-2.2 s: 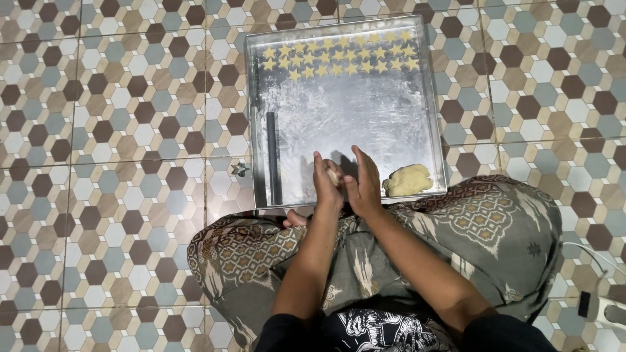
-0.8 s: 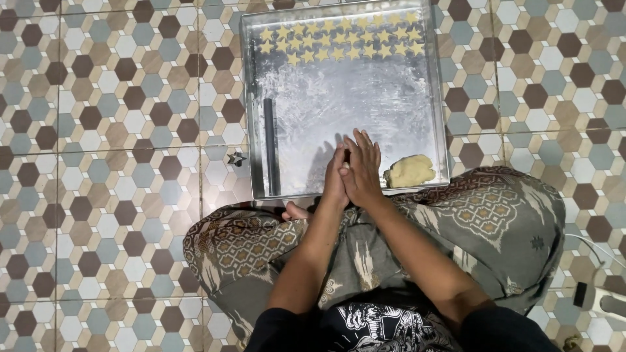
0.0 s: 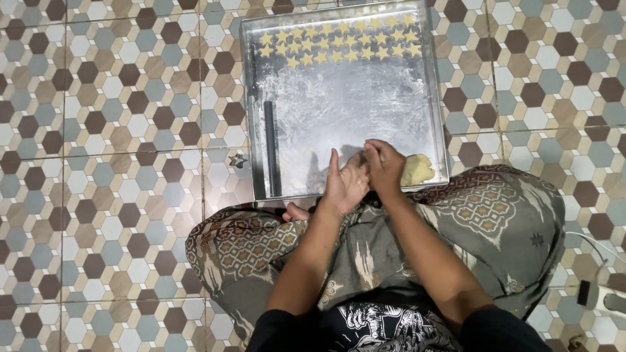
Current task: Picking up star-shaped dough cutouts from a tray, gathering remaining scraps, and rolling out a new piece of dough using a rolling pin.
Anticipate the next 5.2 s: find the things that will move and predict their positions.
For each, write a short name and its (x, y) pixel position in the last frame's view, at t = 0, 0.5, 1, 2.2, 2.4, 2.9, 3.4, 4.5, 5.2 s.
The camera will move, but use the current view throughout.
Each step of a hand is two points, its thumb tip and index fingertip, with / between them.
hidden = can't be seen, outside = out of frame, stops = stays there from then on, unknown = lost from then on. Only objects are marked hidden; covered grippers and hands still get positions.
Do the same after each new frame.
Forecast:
small piece of yellow dough: (377, 159) (350, 166) (338, 165) (359, 161) (358, 157) (368, 159) (366, 155) (371, 168) (344, 159)
left hand: (332, 146)/(364, 151) (338, 148)/(354, 149) (321, 147)/(343, 152) (368, 158)/(364, 149) (359, 153)/(362, 150) (355, 152)/(351, 149) (368, 156)/(366, 158) (366, 161)/(370, 166) (338, 161)/(337, 158)
right hand: (367, 146)/(366, 142) (349, 166)/(347, 149) (373, 150)/(363, 153) (367, 152)/(358, 158) (371, 150)/(359, 166) (362, 154)/(355, 160) (372, 148)/(361, 144) (370, 154)/(361, 159) (376, 150)/(363, 149)

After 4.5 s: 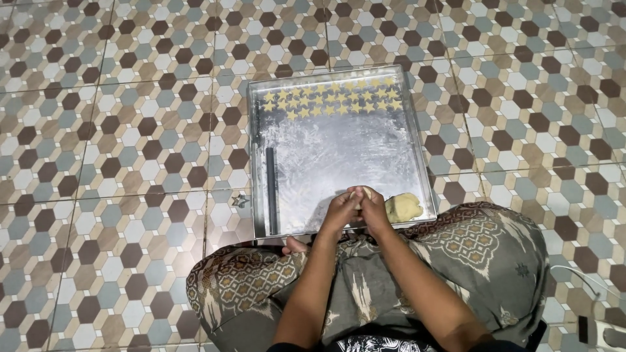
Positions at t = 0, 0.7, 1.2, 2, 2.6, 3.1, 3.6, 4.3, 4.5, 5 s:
small piece of yellow dough: (360, 196) (336, 189) (322, 173) stops
dark gray rolling pin: (272, 191) (272, 191) (272, 191) (292, 169) (308, 167) (320, 175) stops
left hand: (356, 190)/(360, 195) (331, 191)/(330, 188) (294, 178)/(288, 179) (287, 187)/(282, 185) (300, 187)/(296, 185) (310, 187)/(307, 181) (307, 172)/(297, 164) (310, 181)/(299, 166) (310, 183)/(299, 168) (311, 177)/(301, 162)
right hand: (359, 184)/(351, 188) (365, 180)/(353, 179) (357, 181)/(357, 184) (452, 160)/(457, 142) (473, 171)/(458, 154) (360, 165)/(359, 151) (339, 168)/(334, 149) (332, 175)/(334, 157) (332, 175)/(337, 157) (334, 168)/(339, 151)

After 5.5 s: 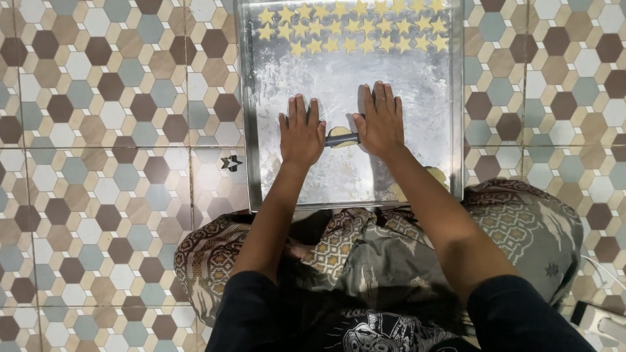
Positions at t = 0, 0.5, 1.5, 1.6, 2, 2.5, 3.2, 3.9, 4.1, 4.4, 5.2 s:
dark gray rolling pin: (340, 139) (343, 147) (340, 152) (341, 150) (340, 149) (339, 149) (344, 149) (341, 136) (342, 135) (341, 134) (341, 127)
left hand: (323, 123)/(314, 101) (327, 134)/(316, 110) (331, 146)/(321, 120) (331, 146)/(322, 121) (332, 149)/(321, 123) (330, 154)/(323, 125) (320, 154)/(318, 144) (323, 144)/(315, 129) (330, 137)/(317, 111) (327, 124)/(315, 102) (318, 109)/(310, 100)
right hand: (355, 113)/(365, 89) (357, 123)/(365, 98) (360, 137)/(369, 113) (360, 138)/(369, 114) (358, 139)/(370, 115) (359, 139)/(369, 117) (369, 155)/(368, 142) (359, 133)/(368, 115) (363, 112)/(374, 92) (362, 106)/(372, 84) (360, 96)/(380, 69)

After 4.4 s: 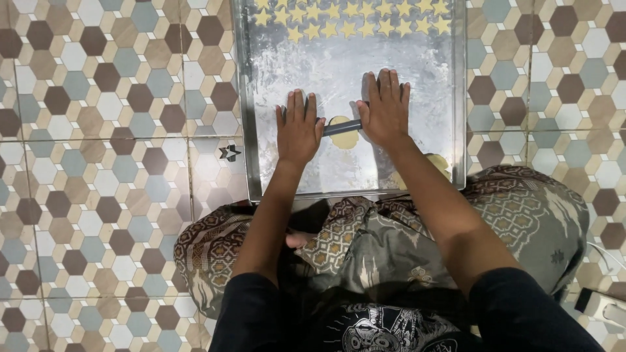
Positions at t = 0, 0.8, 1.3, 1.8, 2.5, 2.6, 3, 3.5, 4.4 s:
left hand: (324, 119)/(312, 96) (315, 103)/(307, 95) (316, 103)/(305, 80) (322, 118)/(309, 94) (330, 145)/(312, 116) (331, 149)/(312, 119) (332, 157)/(313, 126) (329, 153)/(311, 122) (317, 160)/(311, 139)
right hand: (360, 100)/(370, 76) (358, 89)/(378, 61) (359, 87)/(379, 58) (360, 103)/(375, 73) (356, 127)/(376, 98) (354, 133)/(375, 100) (350, 140)/(374, 107) (355, 133)/(373, 107) (366, 145)/(369, 123)

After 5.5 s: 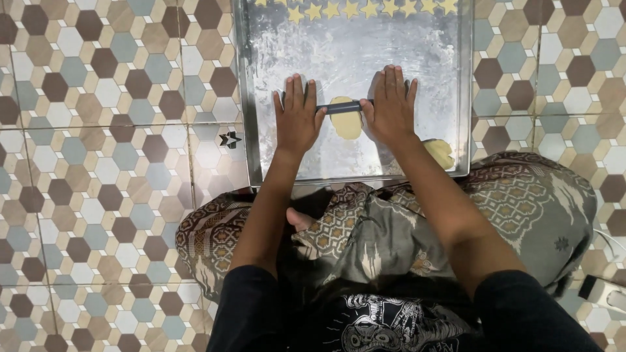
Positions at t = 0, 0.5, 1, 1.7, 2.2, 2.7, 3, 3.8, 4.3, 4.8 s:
dark gray rolling pin: (340, 108) (341, 97) (341, 98) (341, 114) (339, 119) (336, 111) (336, 110) (337, 100) (334, 114) (334, 120)
left hand: (325, 108)/(311, 82) (319, 80)/(308, 54) (318, 84)/(308, 56) (322, 127)/(314, 96) (327, 139)/(313, 111) (322, 113)/(306, 89) (319, 102)/(305, 79) (314, 83)/(298, 58) (316, 114)/(303, 91) (331, 146)/(306, 115)
right hand: (363, 100)/(382, 75) (360, 74)/(373, 40) (354, 75)/(373, 41) (357, 106)/(376, 78) (353, 122)/(377, 92) (355, 94)/(374, 63) (356, 79)/(375, 46) (352, 55)/(378, 23) (357, 94)/(370, 71) (345, 134)/(367, 96)

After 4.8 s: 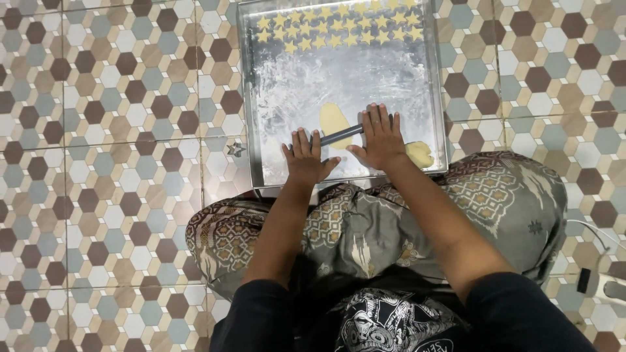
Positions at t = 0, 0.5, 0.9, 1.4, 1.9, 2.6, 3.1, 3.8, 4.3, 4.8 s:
dark gray rolling pin: (338, 136) (337, 137) (338, 137) (338, 142) (338, 147) (338, 153) (338, 155) (331, 132) (330, 134) (330, 127)
left hand: (337, 158)/(314, 134) (334, 157)/(313, 133) (326, 149)/(314, 126) (338, 165)/(317, 139) (337, 176)/(318, 152) (311, 167)/(314, 156) (310, 166)/(314, 155) (314, 138)/(305, 128) (321, 115)/(307, 97) (320, 101)/(300, 84)
right hand: (348, 146)/(365, 115) (347, 149)/(363, 117) (354, 134)/(364, 112) (347, 149)/(364, 121) (349, 161)/(364, 133) (359, 152)/(357, 140) (361, 147)/(357, 141) (358, 133)/(354, 123) (346, 123)/(357, 102) (345, 109)/(357, 86)

